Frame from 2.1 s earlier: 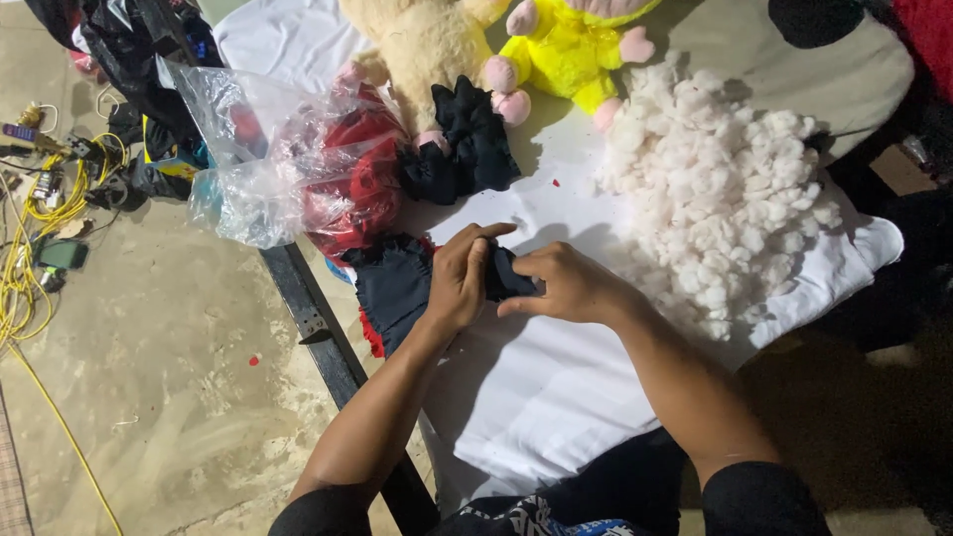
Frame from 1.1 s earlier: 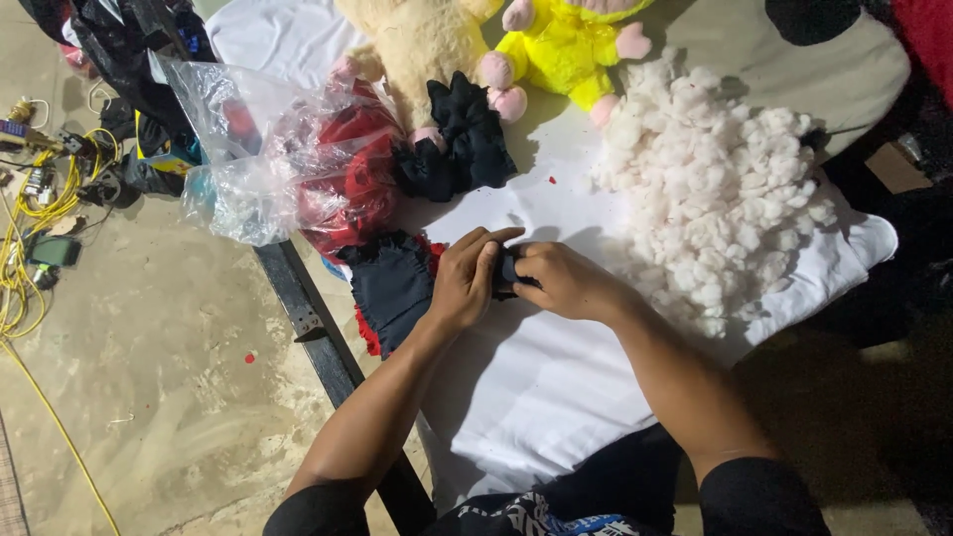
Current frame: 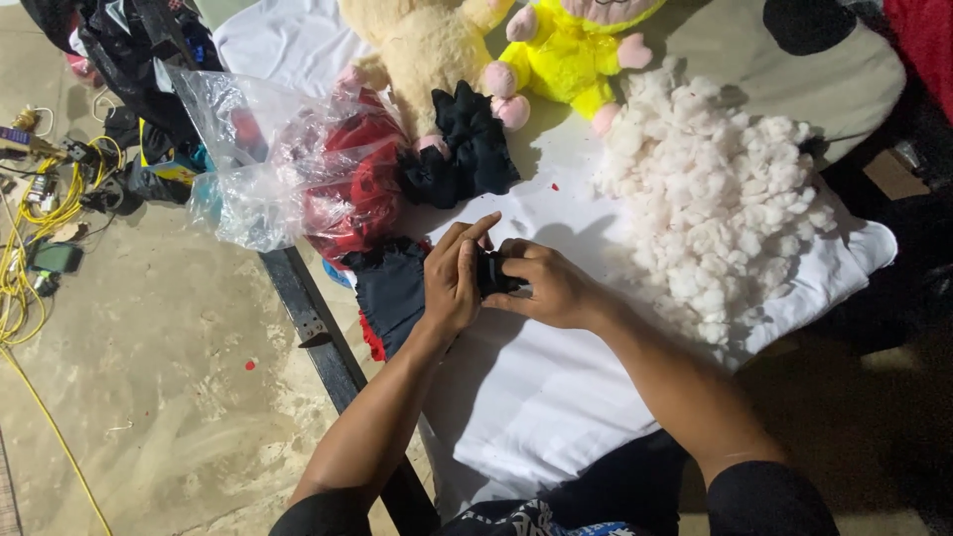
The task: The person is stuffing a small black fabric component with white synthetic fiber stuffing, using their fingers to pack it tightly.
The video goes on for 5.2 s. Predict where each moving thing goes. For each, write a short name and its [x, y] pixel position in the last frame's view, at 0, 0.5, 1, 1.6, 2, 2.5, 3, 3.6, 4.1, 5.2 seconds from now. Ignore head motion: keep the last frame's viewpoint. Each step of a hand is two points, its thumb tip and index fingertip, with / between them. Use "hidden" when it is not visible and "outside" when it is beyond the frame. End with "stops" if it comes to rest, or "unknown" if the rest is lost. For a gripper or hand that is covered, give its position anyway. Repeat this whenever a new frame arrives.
small black fabric pouch: [491, 272] [489, 262] [488, 267] [492, 279] [487, 270] [485, 247] [469, 244] stops
left hand: [466, 240]/[499, 209] [458, 235]/[497, 213] [449, 234]/[487, 207] [464, 242]/[499, 216] [451, 238]/[488, 216] [507, 271]/[490, 212] [489, 244]/[478, 210] [488, 255]/[472, 218] stops
right hand: [485, 296]/[499, 286] [487, 289]/[497, 271] [489, 287]/[490, 261] [486, 303]/[519, 306] [491, 291]/[523, 297] [525, 245]/[495, 214] [547, 212]/[539, 172] [530, 230]/[519, 215] [519, 245]/[510, 230] [533, 247]/[524, 248]

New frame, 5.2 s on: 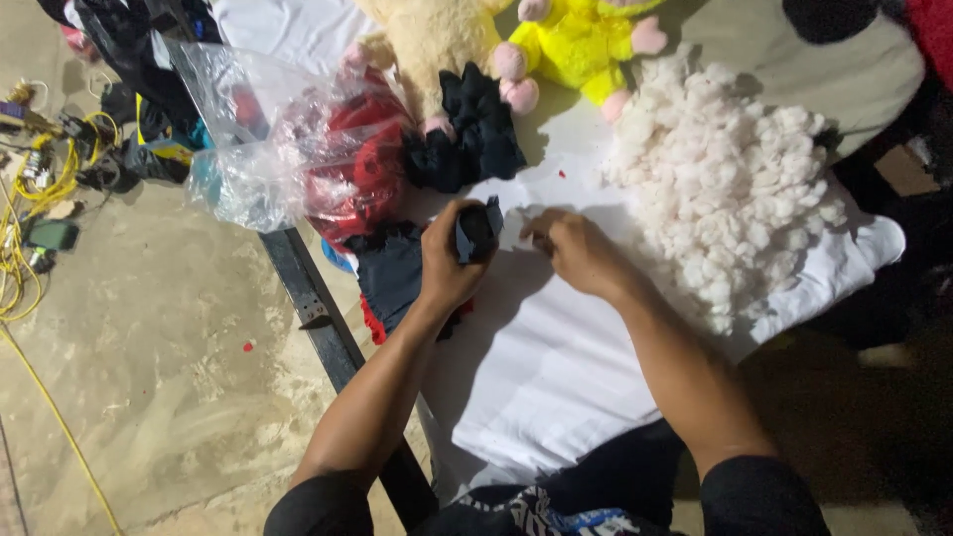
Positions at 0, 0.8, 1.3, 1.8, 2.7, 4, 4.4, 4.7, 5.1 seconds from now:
left hand: [495, 243]/[484, 210] [497, 232]/[489, 216] [507, 234]/[494, 225] [506, 235]/[492, 230] [503, 238]/[500, 223] stops
right hand: [538, 237]/[529, 238] [516, 224]/[519, 219] [520, 237]/[520, 244] [545, 204]/[547, 221] [539, 198]/[527, 207] [532, 225]/[528, 226] [531, 225]/[524, 231] [543, 215]/[521, 215] [530, 218]/[528, 234]

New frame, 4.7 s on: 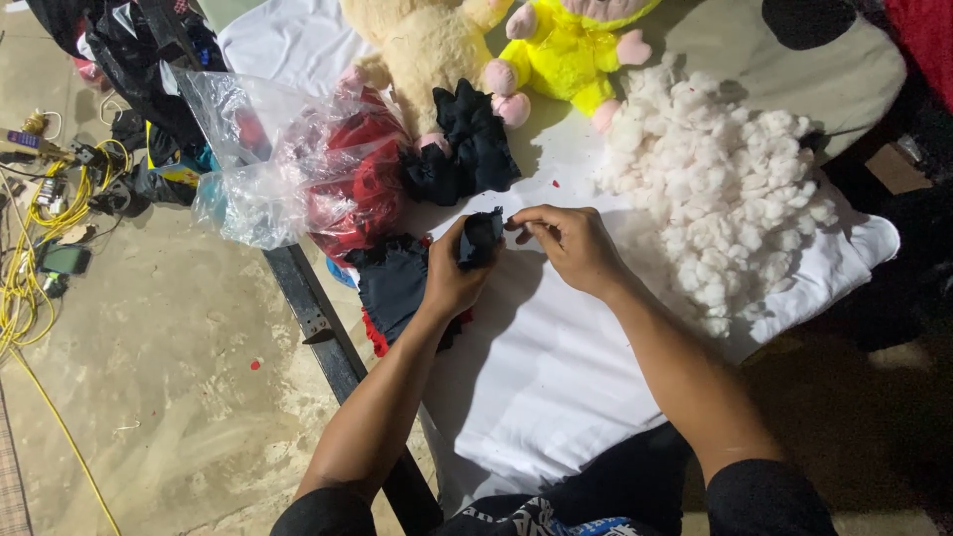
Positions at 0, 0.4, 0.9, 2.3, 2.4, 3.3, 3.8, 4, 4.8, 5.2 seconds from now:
left hand: [504, 246]/[492, 230] [505, 245]/[494, 231] [499, 256]/[493, 228] [499, 265]/[506, 233] [500, 266]/[506, 234] [501, 249]/[491, 227] [500, 265]/[503, 235] [499, 266]/[502, 234] [512, 246]/[496, 238] [508, 237]/[500, 242]
right hand: [536, 222]/[514, 222] [523, 224]/[522, 240] [521, 232]/[520, 236] [505, 238]/[507, 236] [498, 241]/[506, 234] [543, 305]/[543, 302] [497, 241]/[505, 242] [502, 247]/[508, 257] [508, 256]/[510, 243] [522, 248]/[513, 242]

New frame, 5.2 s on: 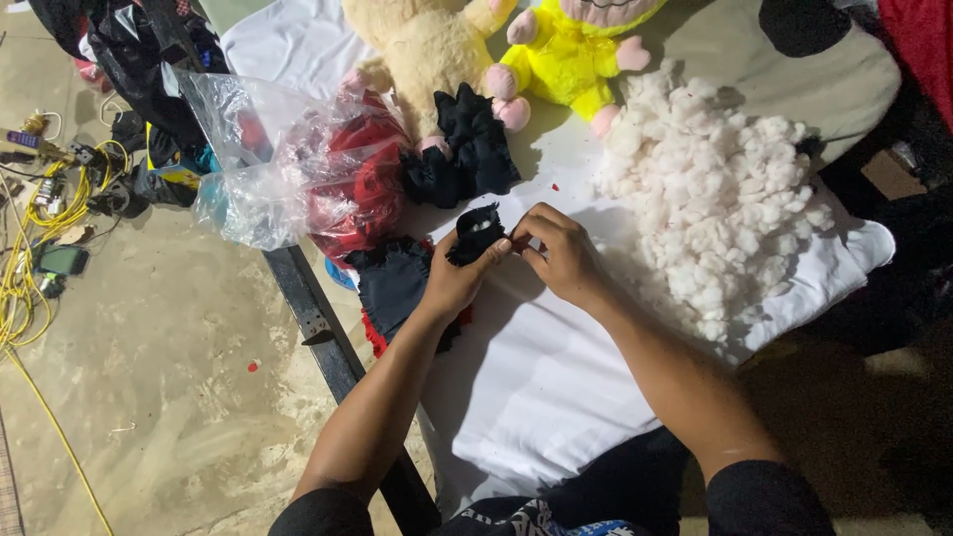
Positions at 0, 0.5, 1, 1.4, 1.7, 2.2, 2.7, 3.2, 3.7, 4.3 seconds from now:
small black fabric pouch: [476, 235] [476, 237] [481, 239] [482, 240] [483, 240] [485, 242] [486, 243] [488, 243] [490, 246] [493, 253]
left hand: [509, 238]/[501, 243] [504, 251]/[497, 245] [500, 254]/[494, 244] [499, 257]/[495, 242] [501, 257]/[497, 243] [503, 256]/[498, 244] [503, 256]/[499, 243] [499, 262]/[496, 241] [501, 267]/[498, 234] [508, 275]/[506, 239]
right hand: [523, 250]/[514, 243] [513, 234]/[509, 235] [513, 235]/[507, 235] [508, 241]/[516, 240] [516, 226]/[511, 222] [512, 233]/[516, 231] [511, 231]/[507, 230] [504, 241]/[516, 237] [509, 232]/[503, 238] [497, 254]/[511, 255]

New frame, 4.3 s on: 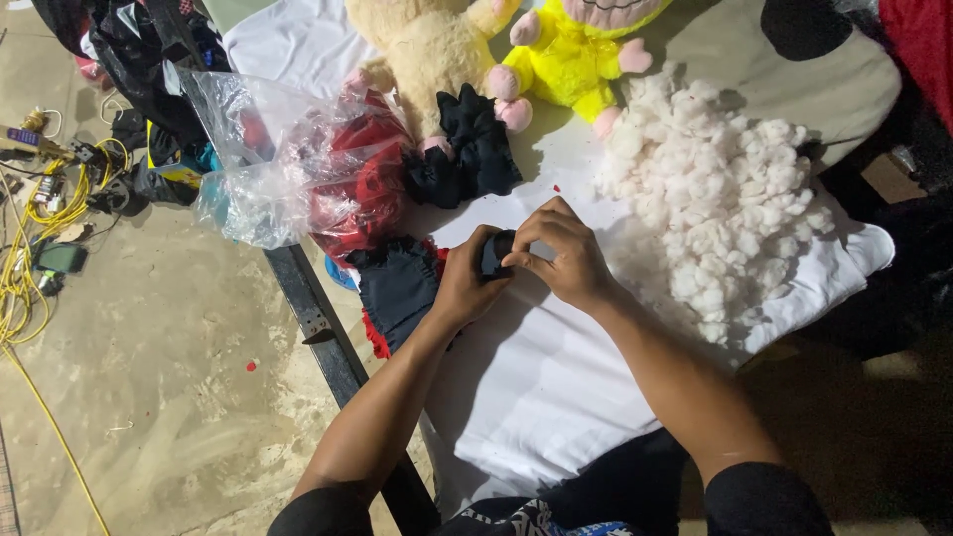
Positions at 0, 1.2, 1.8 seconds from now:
small black fabric pouch: [496, 253] [478, 236] [480, 236]
left hand: [510, 275]/[509, 239] [495, 252]/[480, 221] [499, 250]/[486, 227]
right hand: [501, 254]/[515, 255] [566, 193]/[578, 170] [590, 211]/[595, 182]

